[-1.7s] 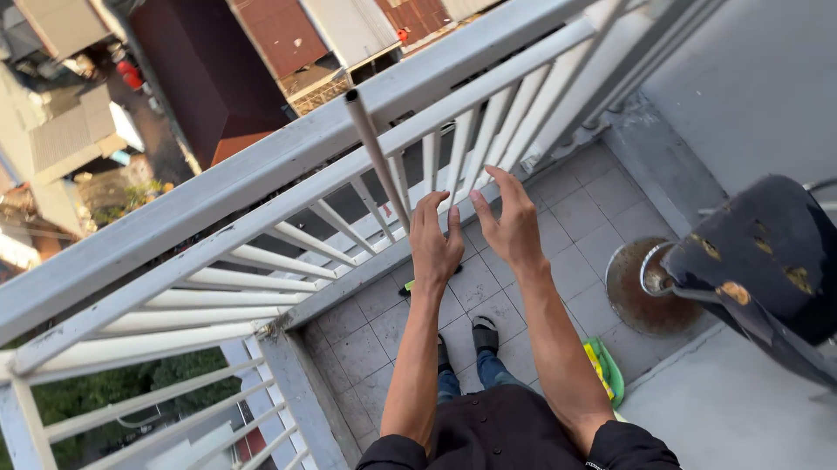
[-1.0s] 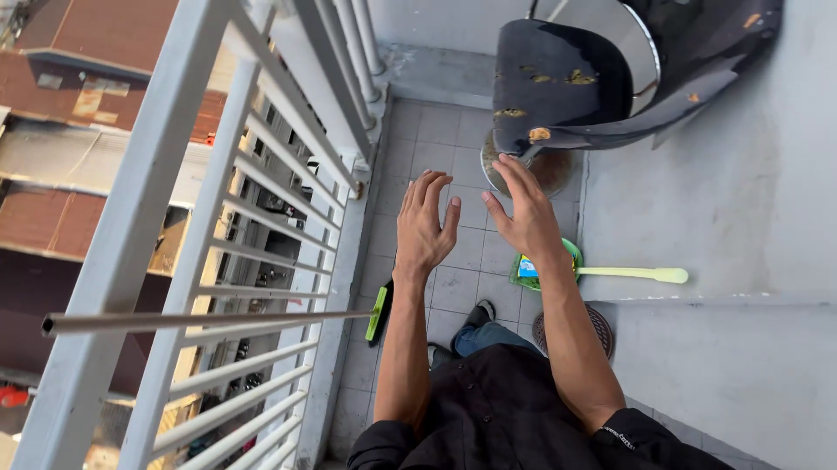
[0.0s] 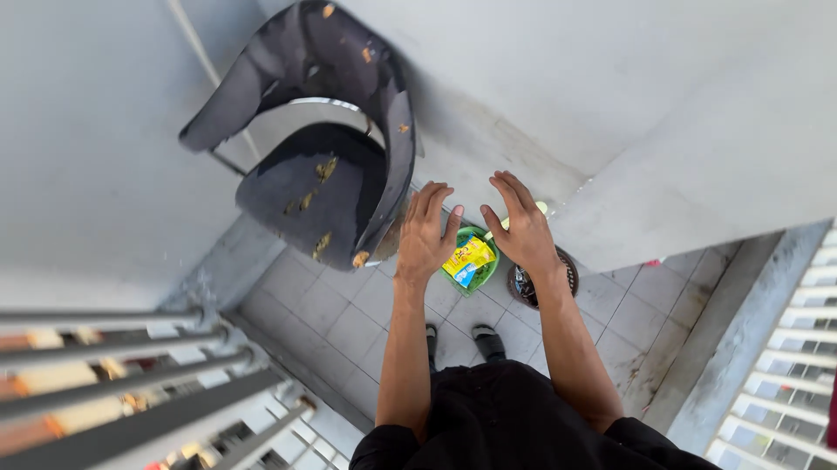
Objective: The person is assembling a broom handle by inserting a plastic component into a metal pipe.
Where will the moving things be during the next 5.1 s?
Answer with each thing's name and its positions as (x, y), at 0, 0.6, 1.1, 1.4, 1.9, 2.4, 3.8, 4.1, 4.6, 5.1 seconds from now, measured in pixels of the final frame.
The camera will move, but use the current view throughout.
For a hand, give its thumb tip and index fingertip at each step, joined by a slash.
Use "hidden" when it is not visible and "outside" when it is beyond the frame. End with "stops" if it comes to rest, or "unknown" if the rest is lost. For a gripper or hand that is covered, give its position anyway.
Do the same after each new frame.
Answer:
green long-handled dustpan: (473, 257) (473, 257) (473, 257) (473, 257) (473, 257) (489, 203) (457, 254) (474, 261) (514, 278) (542, 297)
yellow and blue wrapper: (468, 260) (468, 260) (468, 260) (468, 260) (468, 260) (468, 260) (455, 252) (473, 259) (520, 280) (554, 302)
left hand: (460, 209)/(450, 190) (515, 197)/(516, 179) (529, 199)/(531, 181) (527, 195)/(530, 177) (527, 198)/(533, 175) (529, 202)/(536, 177) (544, 261)/(550, 242) (563, 285)/(570, 266) (609, 313)/(624, 293) (640, 361)/(651, 342)
right hand: (485, 208)/(494, 178) (547, 205)/(567, 186) (547, 197)/(567, 178) (545, 195)/(565, 175) (538, 188)/(551, 168) (540, 188)/(548, 174) (540, 249)/(560, 249) (559, 265)/(579, 269) (621, 316)/(629, 310) (637, 350)/(622, 340)

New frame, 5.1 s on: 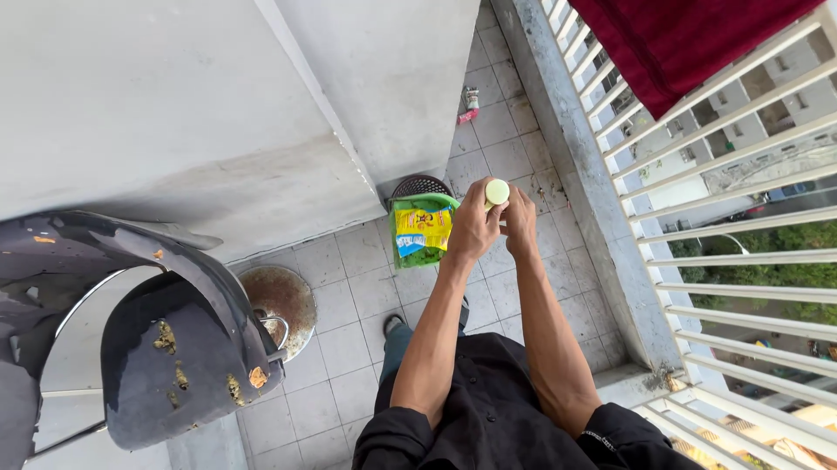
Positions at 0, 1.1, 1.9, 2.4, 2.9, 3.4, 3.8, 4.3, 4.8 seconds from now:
green long-handled dustpan: (426, 226) (446, 199) (458, 201) (461, 204) (459, 205) (457, 197) (459, 192) (461, 187) (449, 190)
yellow and blue wrapper: (422, 230) (439, 199) (451, 201) (454, 204) (453, 203) (446, 199) (437, 210) (426, 218) (426, 218)
left hand: (505, 201)/(495, 181) (492, 240)/(506, 218) (492, 249)/(487, 251) (475, 286)/(474, 278) (455, 311)/(452, 293) (466, 304)/(467, 289) (472, 301)/(474, 285) (473, 301)/(472, 276) (465, 303)/(466, 281)
right hand: (507, 186)/(496, 190) (501, 215)/(495, 215) (497, 241)/(489, 246) (484, 266)/(477, 261) (462, 281)/(463, 268) (464, 274)/(470, 258) (468, 268)/(471, 251) (463, 268)/(476, 249) (453, 275)/(465, 251)

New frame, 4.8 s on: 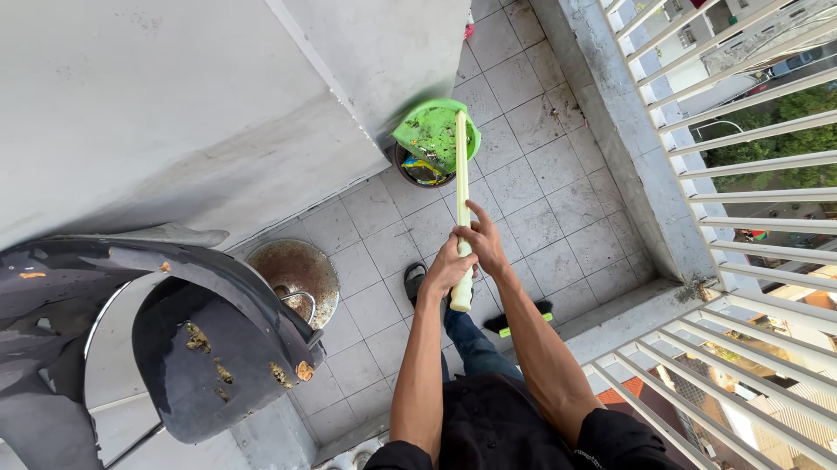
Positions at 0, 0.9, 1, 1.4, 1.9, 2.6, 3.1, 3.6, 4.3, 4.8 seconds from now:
green long-handled dustpan: (439, 136) (438, 133) (436, 136) (434, 137) (431, 138) (423, 145) (423, 173) (394, 235) (365, 324) (329, 333)
left hand: (474, 258)/(471, 233) (465, 254)/(461, 235) (466, 255)/(462, 235) (466, 258)/(460, 239) (462, 258)/(458, 239) (460, 256)/(457, 233) (455, 254)/(436, 221) (419, 268)/(430, 249) (356, 308)/(353, 286) (307, 285)/(292, 267)
right hand: (456, 229)/(467, 201) (444, 222)/(461, 202) (444, 223)/(459, 202) (444, 226)/(458, 203) (442, 227)/(456, 205) (439, 222)/(452, 201) (442, 216)/(451, 199) (425, 234)/(416, 228) (369, 279)/(349, 264) (311, 279)/(305, 254)

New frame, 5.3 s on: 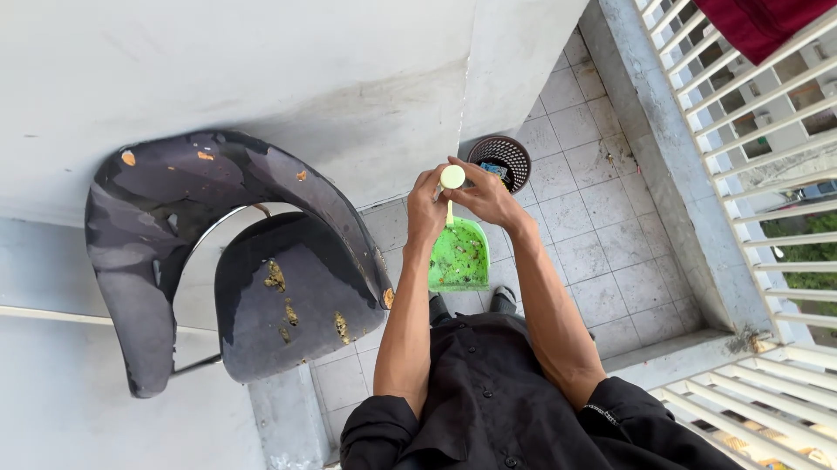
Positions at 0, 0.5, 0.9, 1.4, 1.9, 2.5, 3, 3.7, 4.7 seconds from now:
green long-handled dustpan: (458, 252) (453, 244) (454, 230) (455, 202) (440, 184) (426, 170) stops
left hand: (449, 188)/(449, 163) (454, 174)/(452, 150) (458, 156)/(451, 137) (446, 147)/(436, 135) (431, 138)/(424, 130) (424, 136)/(415, 130) (422, 133)/(412, 129) (419, 129)/(411, 126) (424, 139)/(415, 136)
right hand: (445, 194)/(449, 161) (449, 174)/(452, 152) (459, 158)/(450, 137) (450, 149)/(441, 129) (435, 141)/(428, 123) (426, 135)/(418, 121) (423, 133)/(414, 120) (422, 129)/(413, 110) (438, 137)/(449, 103)

